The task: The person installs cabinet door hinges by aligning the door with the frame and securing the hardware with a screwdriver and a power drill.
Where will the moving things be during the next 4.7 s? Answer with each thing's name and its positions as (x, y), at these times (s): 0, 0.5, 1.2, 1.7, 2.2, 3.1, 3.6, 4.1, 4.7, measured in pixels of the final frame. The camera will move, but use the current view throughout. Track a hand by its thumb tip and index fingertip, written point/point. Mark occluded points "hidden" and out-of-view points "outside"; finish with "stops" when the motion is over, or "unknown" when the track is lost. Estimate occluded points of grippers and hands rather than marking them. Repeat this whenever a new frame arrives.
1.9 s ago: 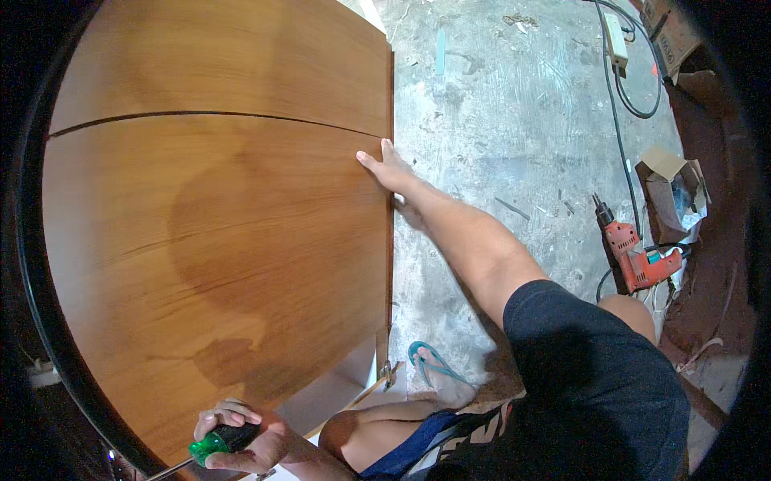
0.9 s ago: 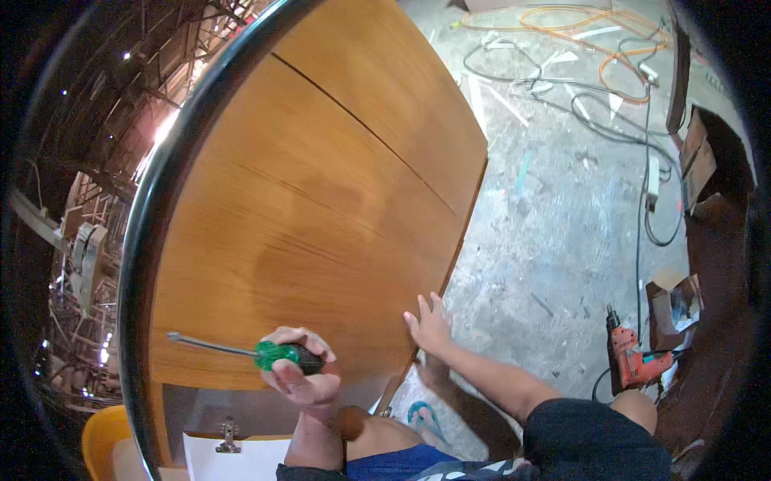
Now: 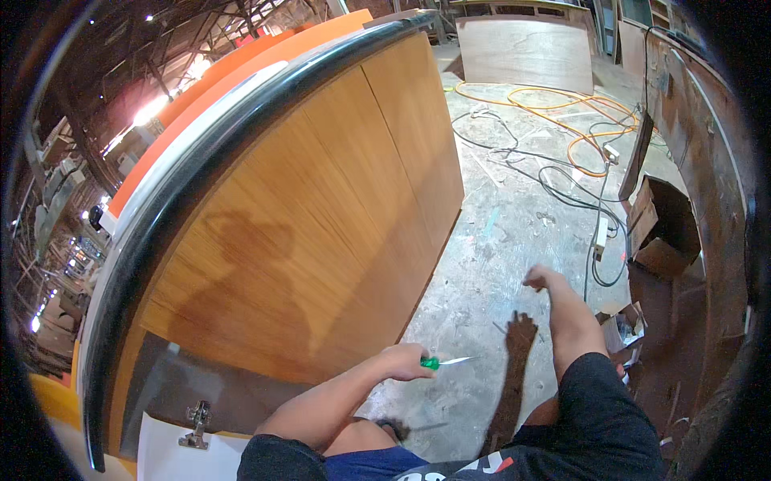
green-handled screwdriver: (434, 362) (412, 379) (410, 380) (415, 381) (412, 385) (414, 384) (436, 418) (427, 404) (409, 406)
wood-veneer cabinet door with white inner face: (304, 243) (304, 243) (304, 243) (304, 243) (304, 243) (304, 243) (304, 243) (291, 270) (287, 265)
left hand: (435, 374)/(424, 364) (410, 392)/(398, 380) (410, 393)/(395, 382) (412, 392)/(398, 381) (410, 397)/(392, 386) (412, 396)/(396, 384) (424, 431)/(418, 412) (415, 417)/(409, 399) (397, 417)/(390, 401)
right hand: (521, 285)/(530, 287) (533, 288)/(539, 286) (531, 286)/(537, 284) (535, 283)/(541, 282) (527, 287)/(533, 286) (526, 286)/(532, 284) (314, 260)/(300, 223) (337, 106)/(370, 92) (392, 212)/(411, 207)

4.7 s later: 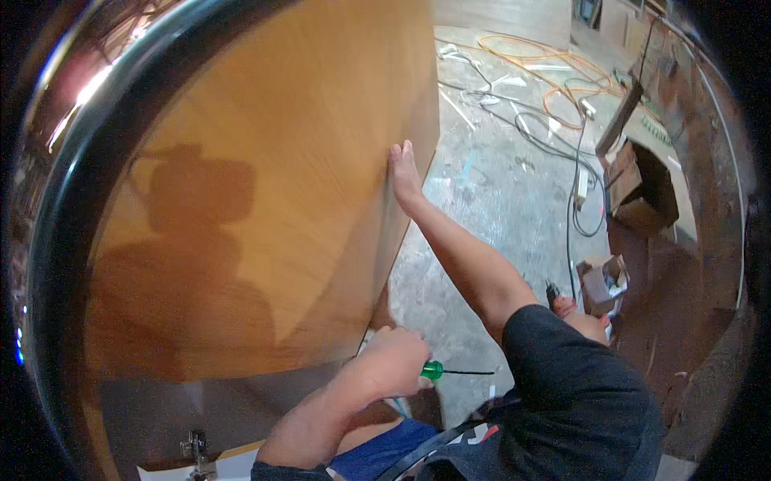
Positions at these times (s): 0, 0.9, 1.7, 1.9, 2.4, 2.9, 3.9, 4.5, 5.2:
green-handled screwdriver: (436, 370) (425, 355) (427, 351) (438, 343) (456, 340) (463, 346) (450, 348) (445, 353) (473, 462)
wood-veneer cabinet door with white inner face: (271, 216) (249, 224) (340, 188) (322, 162) (290, 188) (291, 228) (285, 209) (287, 228) (375, 272)
left hand: (426, 384)/(414, 366) (431, 368)/(410, 356) (436, 361)/(414, 355) (444, 353)/(424, 345) (452, 353)/(435, 340) (455, 362)/(438, 345) (442, 360)/(425, 345) (439, 371)/(422, 352) (466, 432)/(450, 400)
right hand: (393, 147)/(410, 142) (403, 196)/(409, 201) (356, 86)/(393, 50) (336, 18)/(372, 3) (337, 24)/(381, 8) (353, 42)/(390, 30) (375, 41)/(392, 40) (170, 255)/(153, 201) (282, 466)/(287, 329)

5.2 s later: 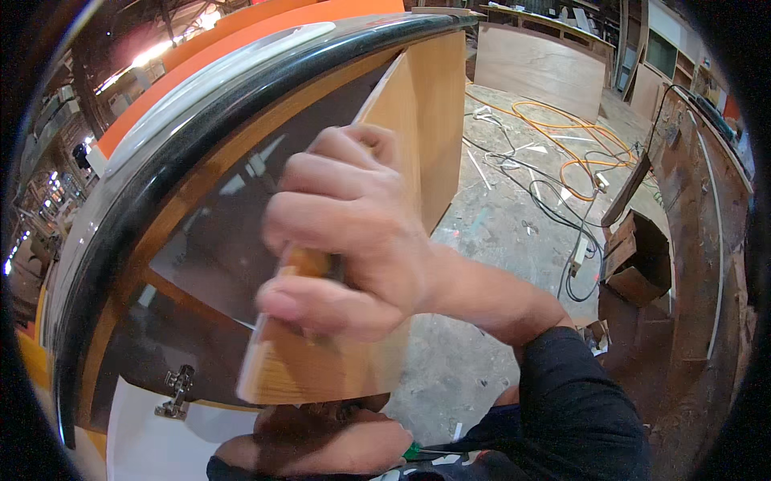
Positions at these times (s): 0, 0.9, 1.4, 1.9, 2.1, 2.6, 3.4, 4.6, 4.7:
green-handled screwdriver: (416, 451) (373, 246) (398, 336) (423, 326) (424, 325) (420, 339) (416, 325) (410, 339) (410, 339)
wood-veneer cabinet door with white inner face: (367, 259) (532, 191) (534, 188) (534, 181) (534, 180) (530, 178) (514, 211) (522, 171) (520, 171)
left hand: (413, 416)/(407, 391) (389, 269)/(378, 263) (397, 330)/(400, 320) (417, 335)/(415, 321) (418, 335)/(416, 319) (419, 342)/(417, 322) (416, 332)/(415, 303) (430, 276)/(424, 258) (432, 276)/(426, 259)
right hand: (280, 306)/(312, 240) (730, 254)/(693, 156) (659, 231)/(666, 214) (659, 221)/(667, 211) (662, 216)/(670, 211) (658, 197)/(664, 191) (632, 220)/(628, 204) (539, 87)/(535, 64) (510, 79)/(505, 57)

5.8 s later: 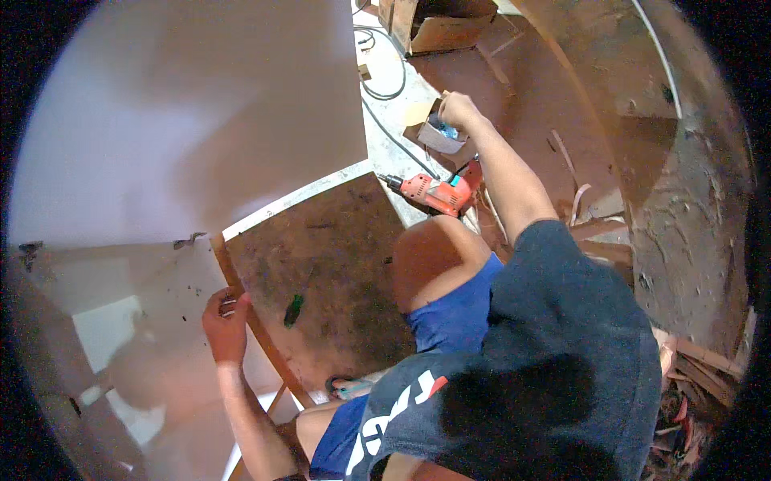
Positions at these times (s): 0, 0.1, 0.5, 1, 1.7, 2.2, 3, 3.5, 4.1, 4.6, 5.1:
orange power drill: (436, 194) (436, 194) (436, 194) (436, 194) (436, 194) (431, 184) (224, 347) (204, 362) (180, 370) (118, 418) (113, 417)
small metal screw: hidden hidden hidden hidden hidden hidden (181, 284) (160, 296) (121, 295) (44, 299) (47, 317)
left hand: (247, 297)/(234, 291) (256, 299)/(242, 293) (277, 297)/(261, 294) (281, 276)/(271, 275) (396, 258)/(397, 249) (327, 252)/(325, 244) (159, 285)/(163, 275) (146, 299)/(152, 287) (127, 307)/(145, 287) (152, 390)/(138, 376) (133, 397)/(131, 367)
right hand: (444, 112)/(444, 109) (441, 113)/(439, 109) (447, 117)/(449, 119) (458, 113)/(457, 110) (401, 250)/(398, 249) (427, 209)/(427, 166) (241, 344)/(230, 295) (217, 355)/(207, 306) (192, 362)/(190, 309) (105, 390)/(113, 333) (45, 266)/(54, 272)

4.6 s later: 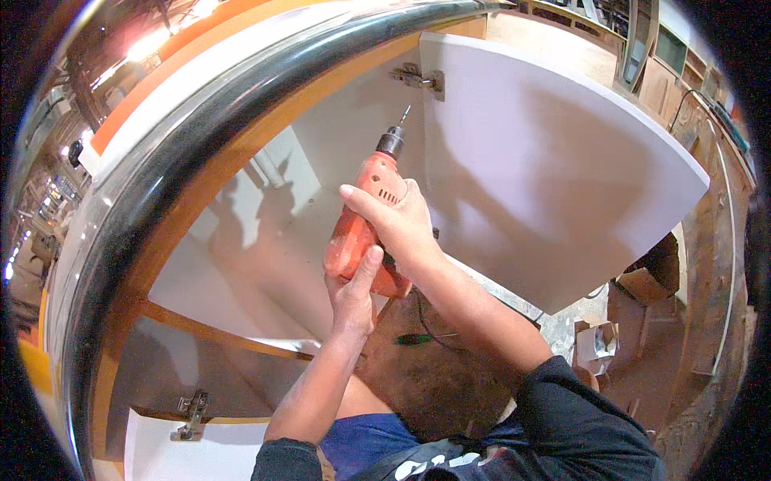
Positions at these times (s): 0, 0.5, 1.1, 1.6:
orange power drill: (369, 219) (345, 208) (354, 176) (347, 157)
small metal screw: (407, 111) (376, 110) (407, 99) hidden
left hand: (375, 251)/(354, 228) (339, 226)/(349, 217) (358, 186)/(360, 183) (356, 159)/(356, 160)
right hand: (351, 194)/(384, 193) (416, 105)/(396, 112) (410, 99)/(406, 101) (414, 89)/(412, 89)

